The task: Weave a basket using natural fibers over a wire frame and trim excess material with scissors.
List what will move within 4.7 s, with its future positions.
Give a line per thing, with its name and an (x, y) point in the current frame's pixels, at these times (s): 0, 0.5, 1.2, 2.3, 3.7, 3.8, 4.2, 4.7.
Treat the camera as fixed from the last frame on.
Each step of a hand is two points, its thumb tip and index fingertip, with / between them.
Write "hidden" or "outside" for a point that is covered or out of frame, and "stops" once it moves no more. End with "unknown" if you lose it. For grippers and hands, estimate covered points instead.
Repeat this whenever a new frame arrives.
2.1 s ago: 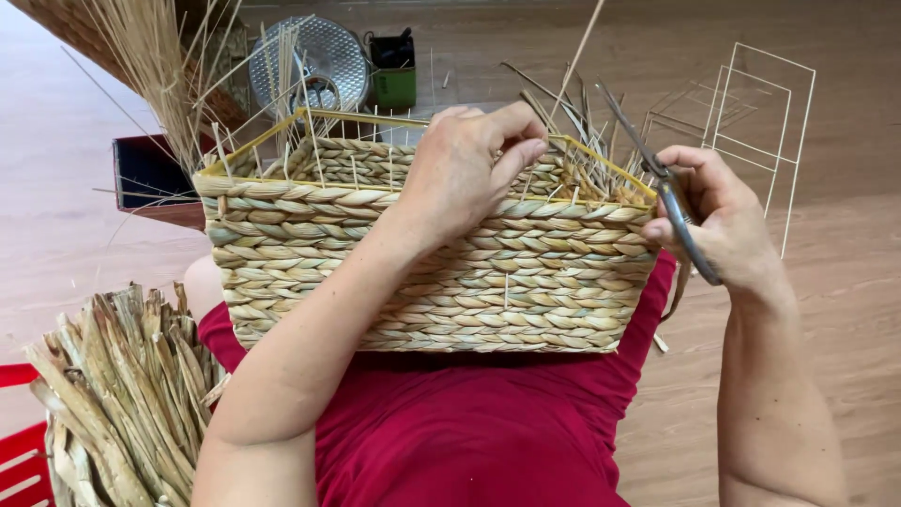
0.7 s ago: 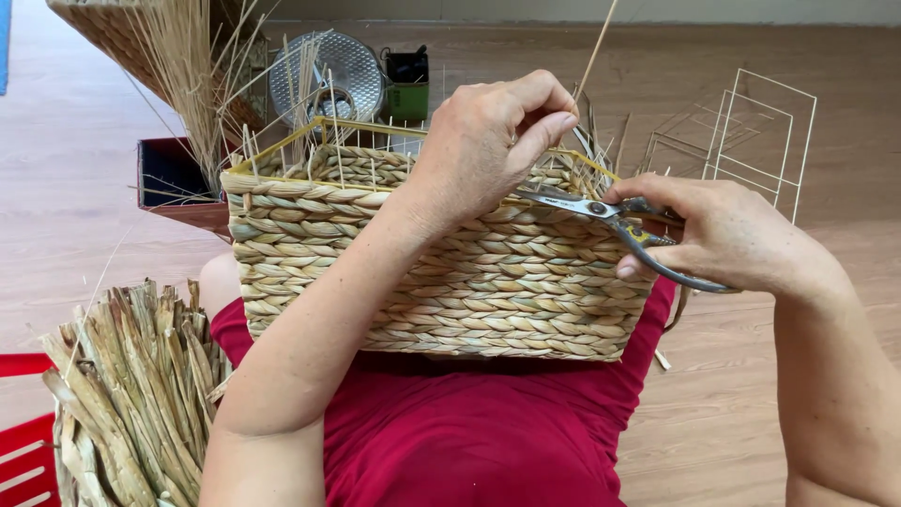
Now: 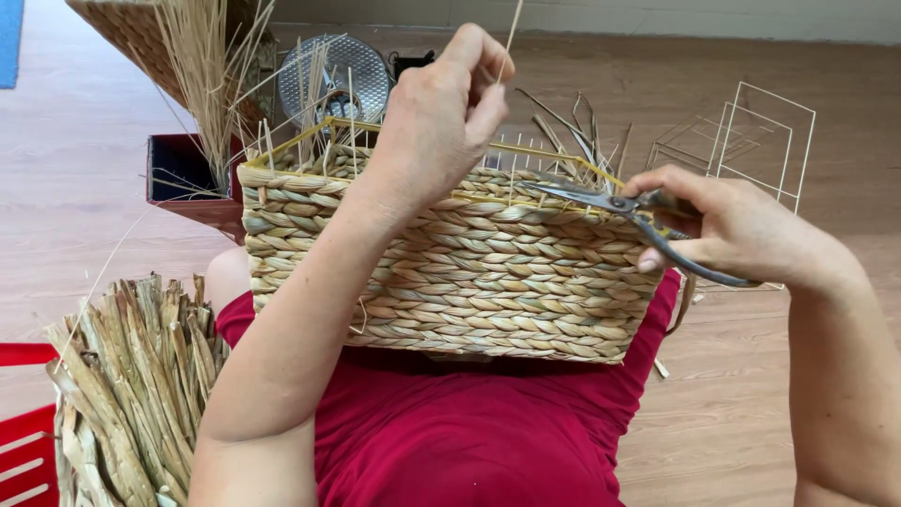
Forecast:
woven rectangular basket: (453, 261) (457, 261) (446, 249) (464, 254) (443, 238) stops
large gray metal scissors: (631, 211) (589, 207) (842, 333) (690, 268) (452, 293) (450, 293) (482, 286) (574, 200)
long thin reed stick: (510, 39) (595, 156) (784, 274) hidden hidden hidden hidden hidden
short thin reed piece: (362, 317) (362, 317) (362, 317) (362, 317) (353, 298) (353, 297) (234, 325) (447, 388)
left hand: (502, 87)/(499, 83) (521, 171)/(510, 167) (678, 335)/(676, 326) (287, 302)/(254, 270) (361, 305)/(354, 304) (360, 303)/(354, 303) (245, 294)/(250, 285) (382, 244)/(382, 215)
right hand: (631, 256)/(624, 200) (588, 267)/(583, 193) (841, 325)/(848, 287) (656, 261)/(682, 238) (490, 319)/(444, 276) (490, 322)/(443, 276) (504, 322)/(480, 267) (562, 255)/(575, 185)

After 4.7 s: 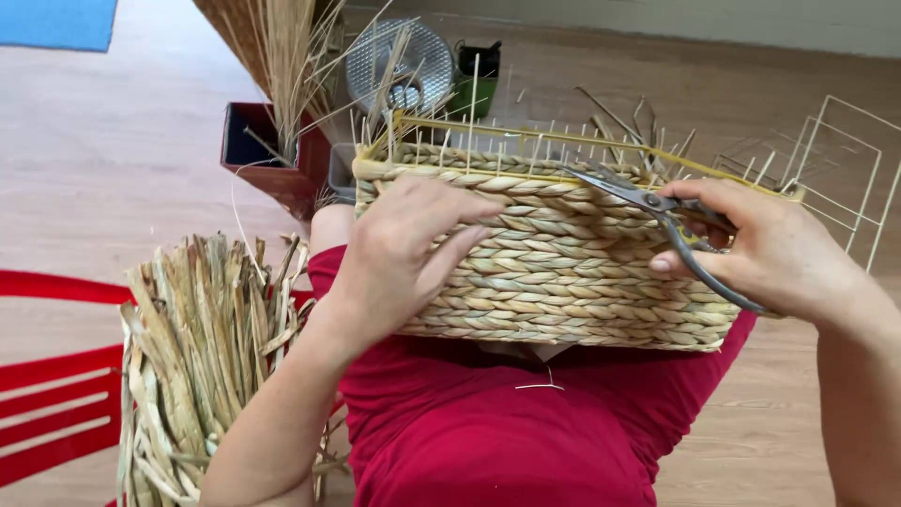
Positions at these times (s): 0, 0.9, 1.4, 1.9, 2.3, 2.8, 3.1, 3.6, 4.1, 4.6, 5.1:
large gray metal scissors: (664, 211) (637, 210) (601, 189) (581, 191) (596, 177) (521, 178) (526, 181) (508, 173) (503, 171) (480, 167) (526, 191)
left hand: (483, 234)/(490, 205) (574, 155)/(560, 143) (526, 149)/(504, 136) (526, 158)/(517, 149) (480, 101)/(456, 56) (461, 136)/(450, 133) (441, 110)/(432, 106) (436, 133)/(423, 130) (424, 132)/(412, 121) (415, 109)/(404, 111) (393, 199)/(385, 173)
right hand: (646, 266)/(664, 197) (650, 251)/(637, 195) (600, 254)/(600, 178) (578, 248)/(572, 177) (590, 245)/(582, 174) (523, 240)/(517, 164) (527, 234)/(520, 169) (510, 229)/(507, 158) (509, 237)/(503, 154) (485, 227)/(478, 157) (533, 248)/(524, 164)

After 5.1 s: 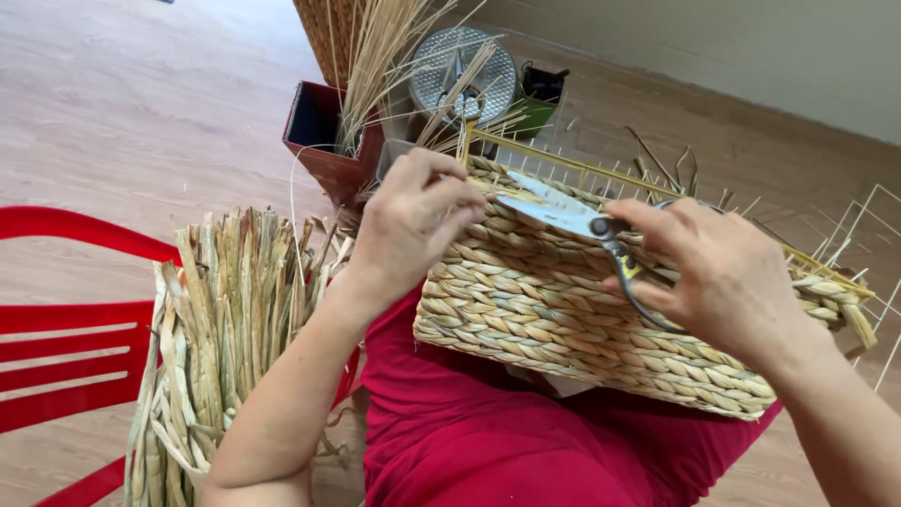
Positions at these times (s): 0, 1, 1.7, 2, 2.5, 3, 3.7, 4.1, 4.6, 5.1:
woven rectangular basket: (619, 289) (632, 276) (636, 285) (638, 284) (629, 284) (626, 288) (588, 278) (585, 279) (574, 275) (606, 274)
large gray metal scissors: (608, 232) (566, 302) (528, 274) (539, 288) (581, 301) (573, 311) (692, 329) (700, 335) (728, 324) (846, 408)
left hand: (478, 218)/(479, 192) (480, 182)/(492, 158) (502, 217)/(477, 206) (500, 215)/(496, 190) (481, 201)/(496, 186) (482, 201)/(493, 167) (695, 267)/(655, 259) (680, 264)/(646, 254) (676, 253)/(680, 239) (672, 255)/(678, 241)
right hand: (604, 289)/(612, 206) (558, 324)/(574, 268) (540, 313)/(545, 245) (555, 323)/(561, 260) (596, 333)/(602, 273) (590, 345)/(598, 280) (681, 347)/(722, 298) (692, 361)/(729, 308) (720, 358)/(761, 302) (816, 376)/(893, 383)

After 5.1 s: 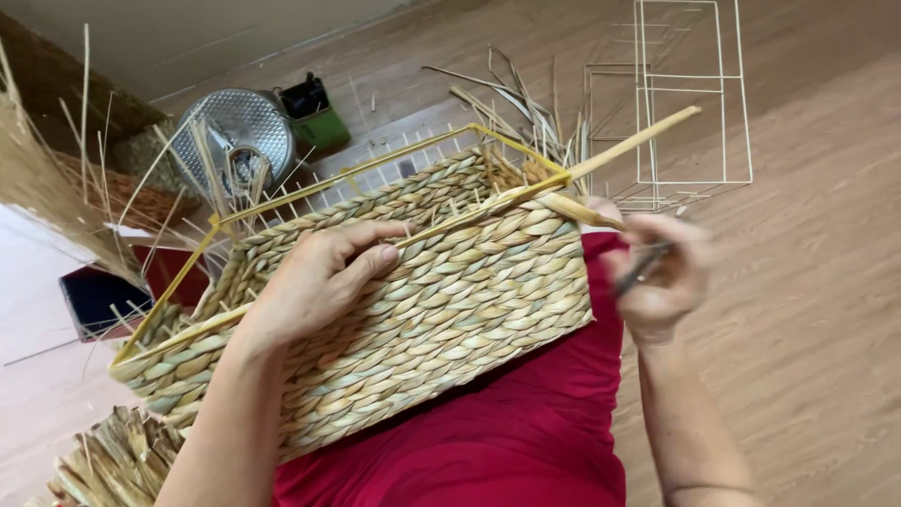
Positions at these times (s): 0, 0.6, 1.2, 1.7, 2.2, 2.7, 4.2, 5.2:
woven rectangular basket: (373, 296) (380, 300) (385, 302) (389, 296) (386, 301) (391, 304) (392, 302) (392, 311)
large gray metal scissors: (641, 268) (643, 183) (638, 230) (642, 336) (670, 294) (616, 237) hidden hidden
small silver scissors: hidden hidden hidden hidden hidden hidden (643, 215) (653, 258)
bare white wire frame: (673, 101) (673, 101) (673, 101) (670, 232) (699, 285) stops
left hand: (394, 253)/(406, 228) (401, 253)/(407, 233) (404, 251)/(410, 230) (408, 244)/(413, 221) (408, 246)/(412, 224) (407, 244)/(413, 219) (468, 198)/(475, 162) (550, 189)/(561, 161)
right hand: (610, 253)/(656, 224) (629, 187)/(655, 174) (639, 247)/(650, 224) (643, 357)/(651, 332) (655, 303)/(675, 287) (622, 256)/(632, 240) (663, 194)/(656, 183) (585, 189)/(584, 179)

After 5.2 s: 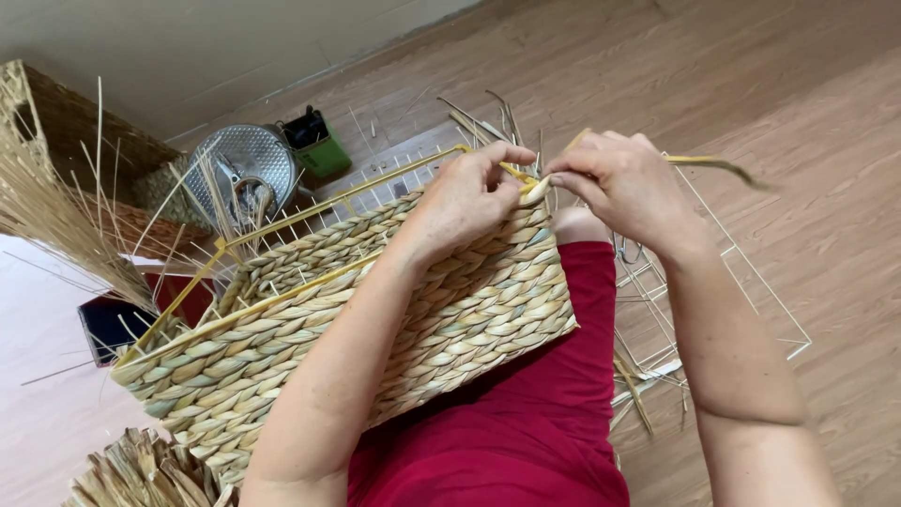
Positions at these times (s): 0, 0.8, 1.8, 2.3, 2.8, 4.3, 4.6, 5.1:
woven rectangular basket: (359, 313) (362, 298) (383, 265) (331, 319) (248, 391) (228, 398) (250, 381) (226, 408)
left hand: (519, 183)/(531, 154) (367, 103)/(353, 75) outside outside (224, 427)/(174, 413) (202, 437)/(175, 430) (201, 429)/(182, 406) (233, 422)/(215, 415)
right hand: (557, 181)/(555, 170) (560, 153)/(546, 136) (543, 322)/(557, 271) (542, 343)/(560, 295) (475, 324)/(487, 314) (333, 368)/(345, 345) (340, 485)/(299, 483) (272, 389)/(246, 387)

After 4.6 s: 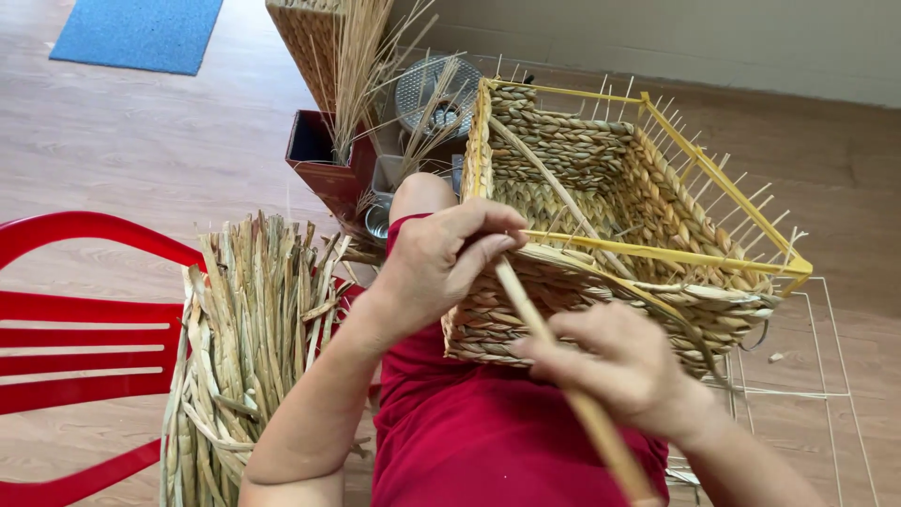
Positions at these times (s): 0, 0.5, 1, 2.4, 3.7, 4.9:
left hand: (509, 247)/(519, 221) (538, 257)/(540, 242) (538, 257)/(539, 246) (540, 252)/(539, 221) (567, 262)/(583, 244) (554, 316)/(551, 297)
right hand: (556, 358)/(538, 335) (574, 254)/(576, 238) (566, 257)/(565, 231) (600, 317)/(621, 299) (629, 280)/(653, 268) (631, 291)/(634, 288)

